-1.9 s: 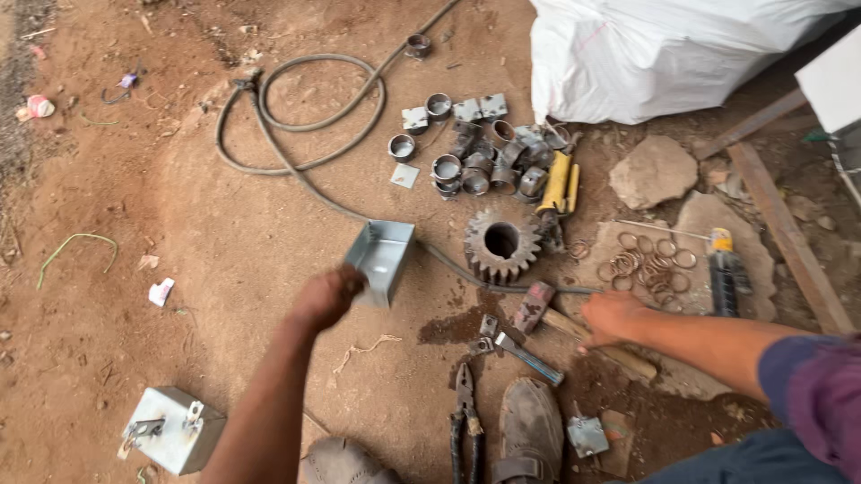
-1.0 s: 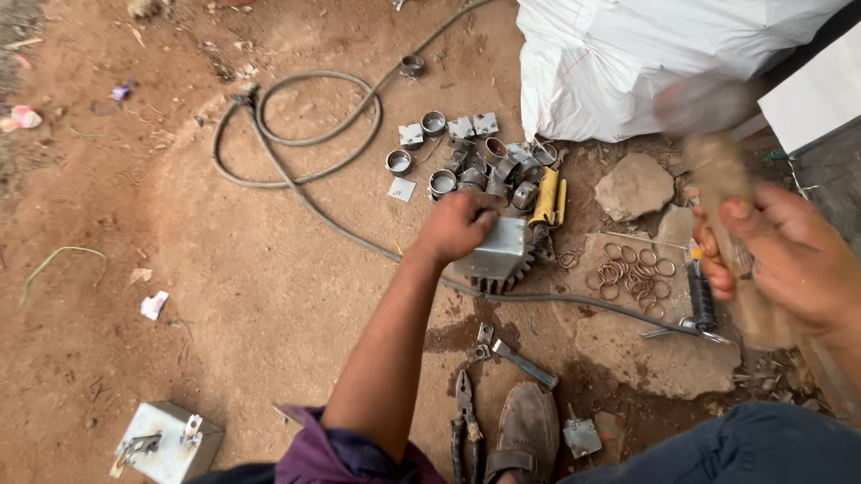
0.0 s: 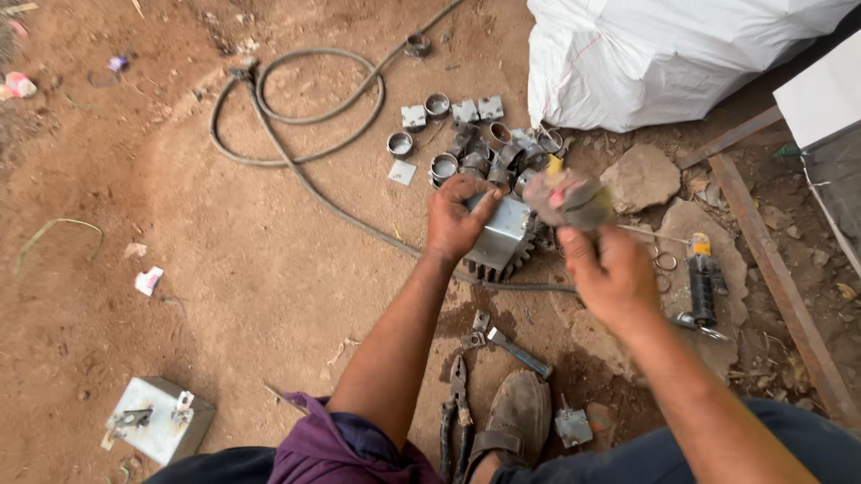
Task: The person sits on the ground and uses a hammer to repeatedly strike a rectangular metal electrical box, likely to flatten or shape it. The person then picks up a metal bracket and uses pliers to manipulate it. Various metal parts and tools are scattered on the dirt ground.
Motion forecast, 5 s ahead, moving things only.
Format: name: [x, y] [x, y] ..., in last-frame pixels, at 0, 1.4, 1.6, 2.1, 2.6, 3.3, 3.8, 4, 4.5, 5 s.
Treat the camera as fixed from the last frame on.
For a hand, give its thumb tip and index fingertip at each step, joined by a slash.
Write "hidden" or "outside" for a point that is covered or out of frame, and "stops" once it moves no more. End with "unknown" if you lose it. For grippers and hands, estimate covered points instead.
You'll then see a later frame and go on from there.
open rectangular sheet-metal box: [499, 230] [503, 234] [508, 229] [517, 230] [520, 205] [513, 204] stops
wooden-handled hammer with reddish head: [576, 222] [580, 218] [603, 208] [638, 217] [625, 228] [609, 214] [593, 218] [610, 215] [589, 231] [590, 224]
left hand: [496, 196]/[494, 193] [497, 200]/[493, 201] [508, 231]/[484, 182] [523, 272]/[505, 248] [550, 244]/[535, 242] [547, 242]/[527, 246] [546, 242]/[522, 254] stops
right hand: [566, 236]/[570, 259] [567, 223]/[563, 239] [596, 206]/[584, 224] [612, 224]/[614, 241] [621, 230]/[608, 248] [593, 226]/[595, 233] [584, 226]/[591, 240] [594, 229]/[598, 240] [577, 241]/[588, 248] [573, 236]/[581, 243]

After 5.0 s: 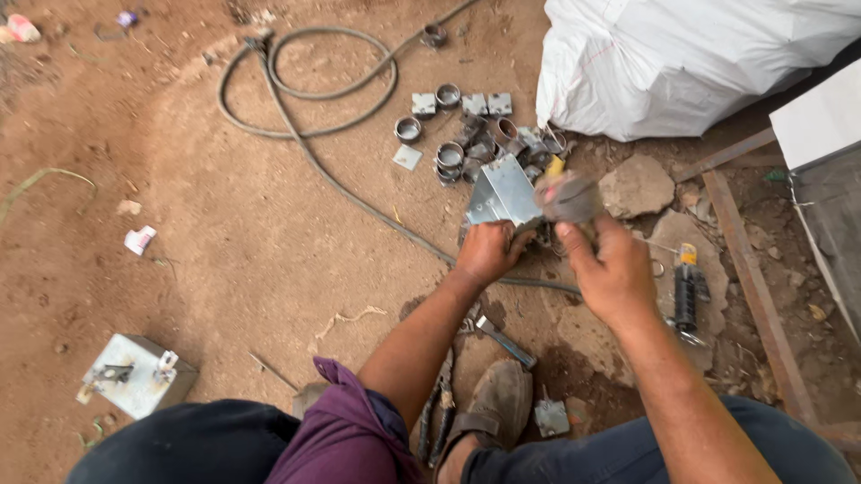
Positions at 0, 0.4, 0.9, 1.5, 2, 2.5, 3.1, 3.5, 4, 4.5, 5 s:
open rectangular sheet-metal box: [502, 195] [497, 195] [500, 191] [496, 189] [498, 189] [490, 191] [494, 192] [494, 196] [482, 184] [474, 212] [472, 216]
wooden-handled hammer with reddish head: [577, 216] [573, 218] [561, 229] [558, 225] [568, 217] [544, 219] [553, 214] [552, 211] [620, 205] [575, 231] [546, 246]
left hand: [528, 237]/[507, 243] [530, 235]/[508, 242] [526, 237]/[507, 243] [522, 235]/[506, 239] [527, 235]/[506, 238] [523, 235]/[507, 240] [523, 234]/[506, 237] [525, 237]/[505, 242] [511, 224]/[508, 229] [486, 207]/[485, 209] [488, 207]/[489, 213]
right hand: [561, 225]/[567, 235] [559, 232]/[564, 249] [541, 235]/[557, 236] [547, 239]/[557, 239] [548, 227]/[560, 222] [533, 231]/[546, 236] [545, 224]/[557, 234] [547, 220]/[562, 230] [614, 204]/[596, 222] [563, 235]/[556, 252] [535, 255]/[545, 258]

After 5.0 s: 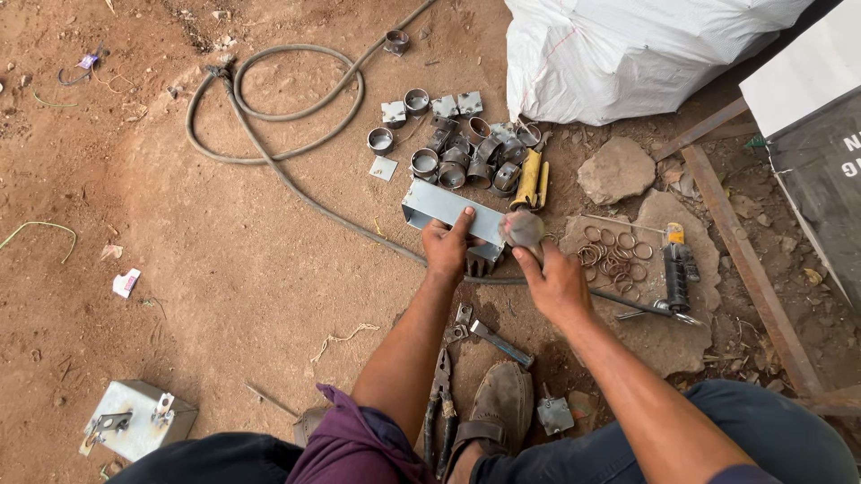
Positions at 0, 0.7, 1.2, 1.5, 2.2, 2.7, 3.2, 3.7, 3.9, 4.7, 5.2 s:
wooden-handled hammer with reddish head: [529, 242] [547, 228] [540, 224] [552, 222] [538, 246] [539, 245] [556, 228] [561, 225] [562, 226] [538, 227] [530, 217]
left hand: [469, 209]/[470, 214] [469, 211]/[471, 216] [473, 212]/[474, 218] [474, 211]/[475, 219] [472, 209]/[475, 217] [473, 208]/[476, 216] [481, 191]/[480, 214] [461, 263]/[463, 252] [464, 246]/[465, 245] [480, 227]/[480, 214] [481, 227]/[482, 217]
right hand: [518, 252]/[530, 254] [537, 236]/[542, 240] [531, 231]/[543, 235] [538, 223]/[546, 225] [523, 256]/[534, 263] [528, 250]/[540, 256] [541, 232]/[545, 251] [547, 226]/[549, 250] [547, 226]/[549, 250] [528, 235]/[538, 235] [520, 224]/[527, 235]

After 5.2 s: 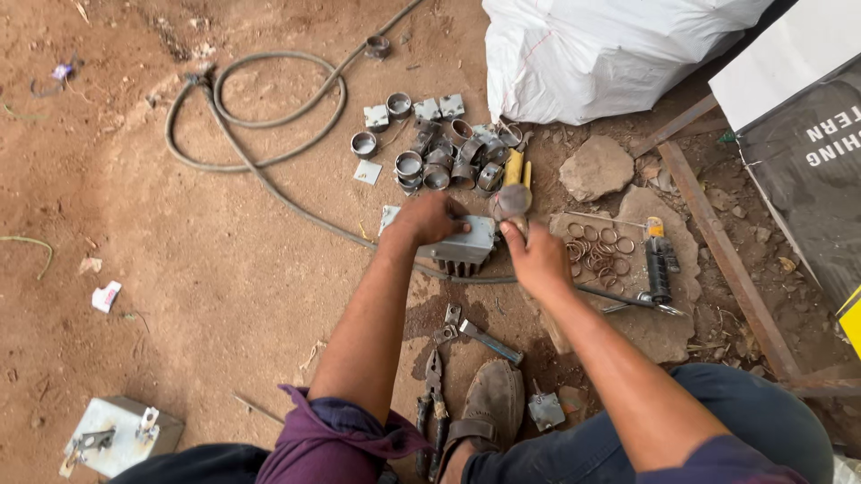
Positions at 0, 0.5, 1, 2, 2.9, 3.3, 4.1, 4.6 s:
open rectangular sheet-metal box: [448, 237] [444, 238] [467, 185] [458, 197] [459, 196] [460, 197] [466, 199] [445, 181]
wooden-handled hammer with reddish head: [517, 218] [540, 210] [563, 196] [521, 228] [515, 220] [524, 207] [538, 200] [548, 192]
left hand: [469, 230]/[470, 219] [467, 231]/[462, 223] [489, 222]/[470, 223] [487, 232]/[479, 241] [490, 232]/[478, 241] [491, 231]/[480, 239] [491, 236]/[485, 232] [442, 199]/[436, 189]
right hand: [507, 226]/[515, 236] [528, 213]/[529, 222] [551, 197]/[543, 218] [508, 241]/[522, 235] [504, 227]/[523, 220] [509, 219]/[527, 213] [523, 212]/[530, 224] [536, 198]/[533, 220]

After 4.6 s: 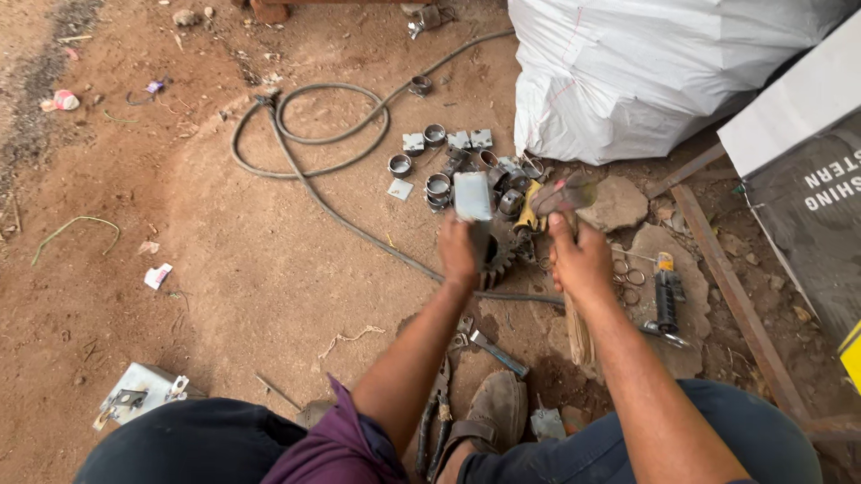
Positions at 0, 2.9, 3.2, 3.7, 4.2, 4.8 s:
open rectangular sheet-metal box: [472, 204] [409, 330] stops
wooden-handled hammer with reddish head: [565, 215] hidden [719, 318] outside [846, 307] [725, 350]
left hand: [469, 218]/[464, 209] outside outside outside outside [559, 418]/[545, 404]
right hand: [554, 218]/[550, 239] [706, 362]/[717, 358] [728, 361]/[744, 353] [798, 296]/[837, 281] [787, 298]/[845, 253] [756, 296]/[762, 296]

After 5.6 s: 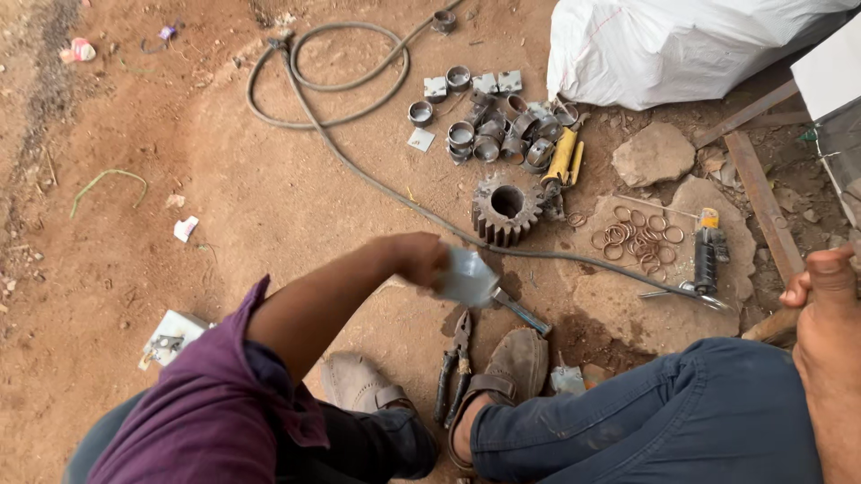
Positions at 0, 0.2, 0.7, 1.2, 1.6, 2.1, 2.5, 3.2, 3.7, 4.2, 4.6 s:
open rectangular sheet-metal box: [464, 277] [468, 244] [473, 201] [479, 189] [498, 192] [500, 194] [501, 194] [534, 181] [513, 175] stops
wooden-handled hammer with reddish head: [780, 324] [841, 264] [829, 251] [620, 209] [601, 202] [577, 214] [582, 200] [632, 169] [618, 181] [595, 193] [580, 197]
left hand: [441, 287]/[437, 282] [502, 228]/[494, 232] [536, 233]/[533, 215] [527, 227]/[556, 155] [530, 222]/[518, 181] [528, 223]/[516, 190] [529, 224]/[521, 187] [555, 221]/[542, 209] [531, 218]/[517, 216] [533, 214]/[527, 213] [530, 213]/[527, 213]
right hand: [818, 269]/[815, 278] [812, 263]/[810, 275] [753, 243]/[794, 215] [603, 207]/[600, 231] [587, 203]/[587, 228] [566, 222]/[574, 235] [569, 209]/[577, 226] [617, 165]/[606, 186] [624, 170]/[594, 182] [621, 175]/[580, 214] [596, 176]/[570, 220]

